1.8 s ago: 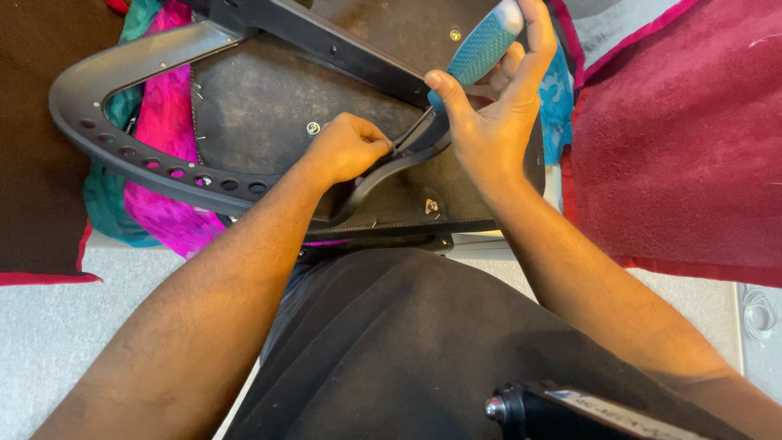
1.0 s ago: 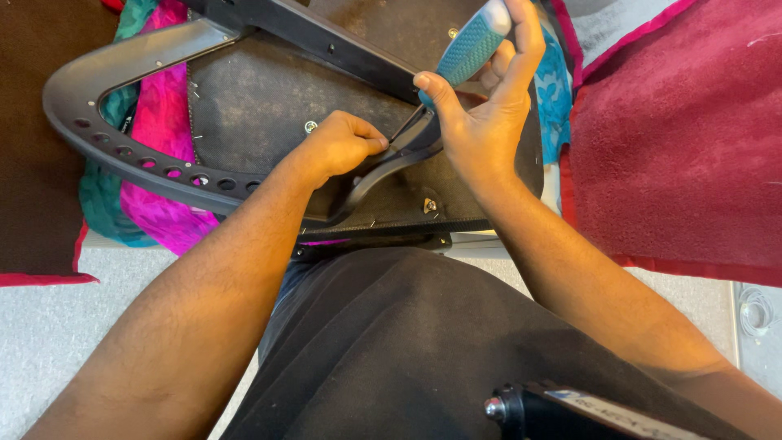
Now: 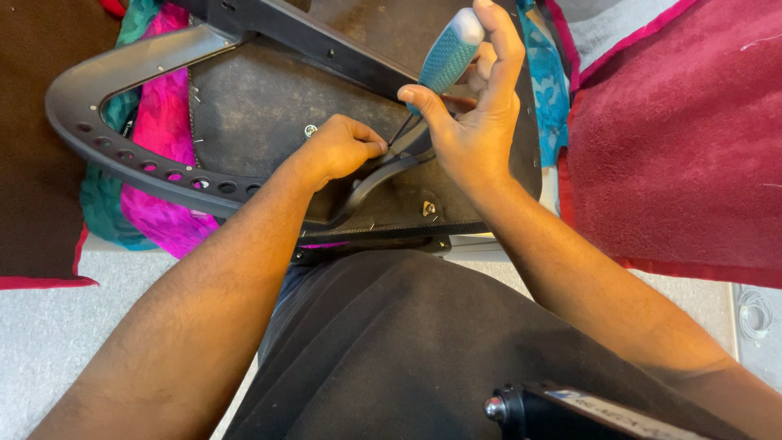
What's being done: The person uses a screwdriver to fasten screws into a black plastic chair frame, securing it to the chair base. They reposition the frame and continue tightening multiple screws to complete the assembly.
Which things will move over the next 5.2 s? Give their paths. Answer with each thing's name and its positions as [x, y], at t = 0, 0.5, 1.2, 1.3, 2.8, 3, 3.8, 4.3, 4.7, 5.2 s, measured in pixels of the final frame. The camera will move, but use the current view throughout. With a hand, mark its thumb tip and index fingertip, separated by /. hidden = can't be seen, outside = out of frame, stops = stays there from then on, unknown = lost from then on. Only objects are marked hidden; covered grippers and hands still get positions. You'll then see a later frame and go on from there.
teal and grey screwdriver: [437, 73] [440, 70] [437, 77] [434, 84] [425, 77] [419, 77] [418, 75] [425, 74] [424, 70] [420, 74]
right hand: [401, 90]/[488, 22] [422, 78]/[475, 11] [438, 64]/[462, 14] [439, 64]/[462, 10] [417, 73]/[435, 11] [419, 75]/[438, 19] [429, 88]/[441, 22] [418, 73]/[441, 9] [418, 70]/[436, 10] [411, 75]/[428, 20]

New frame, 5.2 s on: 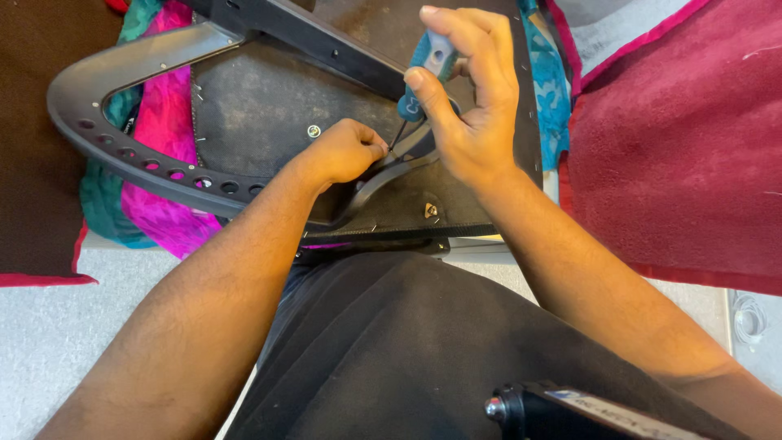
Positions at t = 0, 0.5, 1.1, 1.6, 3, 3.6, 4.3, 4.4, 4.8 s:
teal and grey screwdriver: [422, 76] [420, 76] [414, 76] [422, 78] [414, 76] [412, 79] [431, 74] [432, 75] [410, 88]
right hand: [413, 77]/[430, 22] [419, 81]/[433, 22] [419, 82]/[418, 17] [425, 84]/[436, 18] [410, 92]/[429, 23] [397, 83]/[425, 23] [412, 73]/[443, 18] [413, 80]/[443, 25] [405, 96]/[400, 48]

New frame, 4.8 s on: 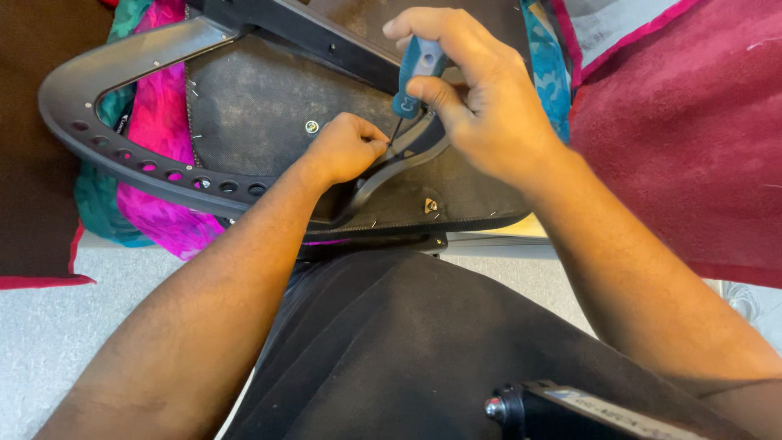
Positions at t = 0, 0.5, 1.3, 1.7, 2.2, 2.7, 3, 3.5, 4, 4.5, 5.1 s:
teal and grey screwdriver: [413, 81] [418, 79] [544, 90] [519, 143] [468, 166] [466, 165] [525, 162] [501, 143] [499, 148] [515, 147] [506, 141]
black plastic armrest frame: [331, 50] [331, 51] [340, 60] [342, 64] [323, 76] stops
left hand: [381, 146]/[384, 143] [385, 145]/[388, 142] [397, 158]/[390, 146] [392, 166]/[388, 155] [361, 185]/[358, 180] [401, 169]/[396, 158] stops
right hand: [408, 89]/[403, 40] [415, 89]/[410, 30] [576, 26]/outside [484, 105]/[503, 71] [434, 153]/[445, 125] [428, 155]/[443, 132] [496, 144]/[507, 138] [484, 147]/[492, 139] [484, 152]/[493, 145] [487, 148]/[493, 141] [483, 142]/[490, 140]

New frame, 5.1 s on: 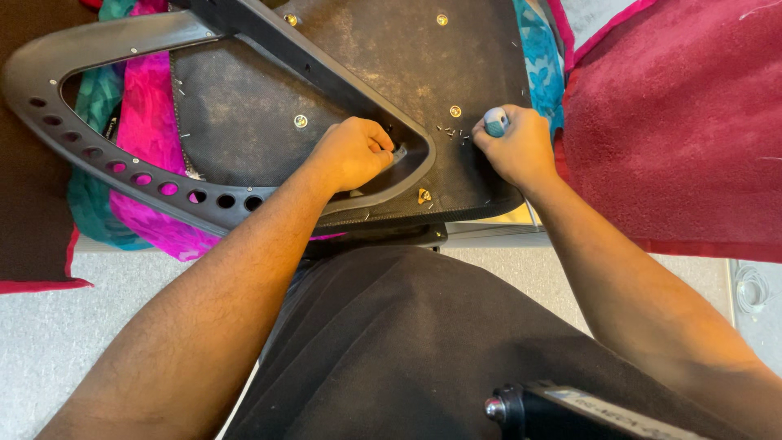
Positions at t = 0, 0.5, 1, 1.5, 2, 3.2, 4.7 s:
teal and grey screwdriver: [499, 127] [429, 140] [428, 144] [443, 134] [477, 140] [466, 155] [506, 110]
left hand: [388, 159]/[386, 147] [398, 162]/[392, 149] [409, 146]/[413, 147] [403, 141]/[404, 148] [399, 149]/[400, 148] [412, 158]/[390, 160] [399, 157]/[397, 154]
right hand: [475, 129]/[482, 127] [419, 155]/[423, 143] [415, 155]/[418, 142] [415, 150]/[426, 132] [447, 148]/[459, 139] [438, 166]/[448, 155] [540, 84]/[539, 68]

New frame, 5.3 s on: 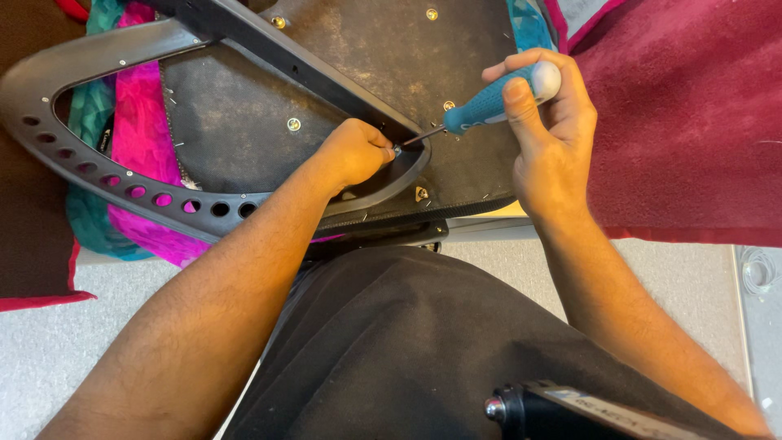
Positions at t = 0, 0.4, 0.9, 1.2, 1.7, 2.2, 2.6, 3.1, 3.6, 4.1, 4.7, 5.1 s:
teal and grey screwdriver: [484, 106] [484, 106] [474, 98] [459, 107] [468, 104] [466, 114] [465, 115] [461, 103] [465, 94] [453, 93] [440, 101] [444, 87]
right hand: [512, 84]/[510, 72] [513, 83]/[509, 71] [504, 81]/[509, 33] [467, 82]/[487, 37] [499, 110]/[518, 45] [473, 109]/[502, 55] [469, 113]/[499, 59] [460, 100]/[493, 39] [477, 94]/[496, 28] [466, 94]/[490, 15] [440, 96]/[457, 44] [458, 91]/[464, 34]

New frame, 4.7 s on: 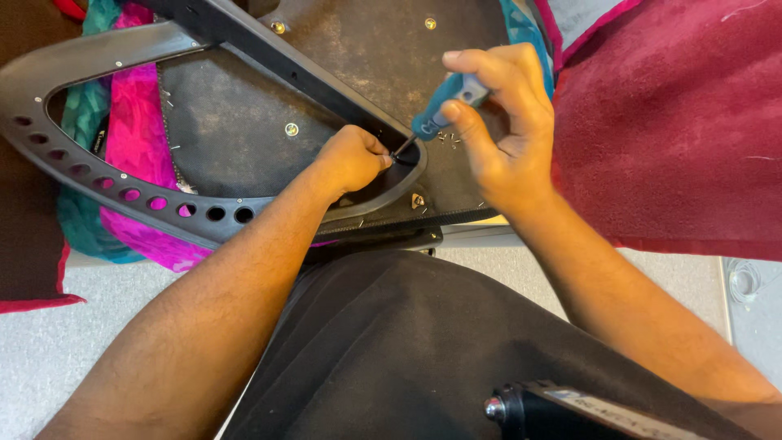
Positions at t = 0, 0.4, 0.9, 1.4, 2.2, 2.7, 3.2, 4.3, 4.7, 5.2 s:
teal and grey screwdriver: [440, 108] [444, 94] [433, 99] [434, 105] [444, 90] [441, 93] [440, 91] [450, 99] [425, 109] [548, 98]
right hand: [440, 103]/[457, 53] [457, 98]/[463, 44] [440, 96]/[453, 51] [431, 101]/[449, 41] [451, 94]/[466, 37] [449, 99]/[469, 35] [456, 96]/[467, 40] [434, 98]/[461, 33] [412, 112]/[429, 61] [583, 47]/[603, 25]

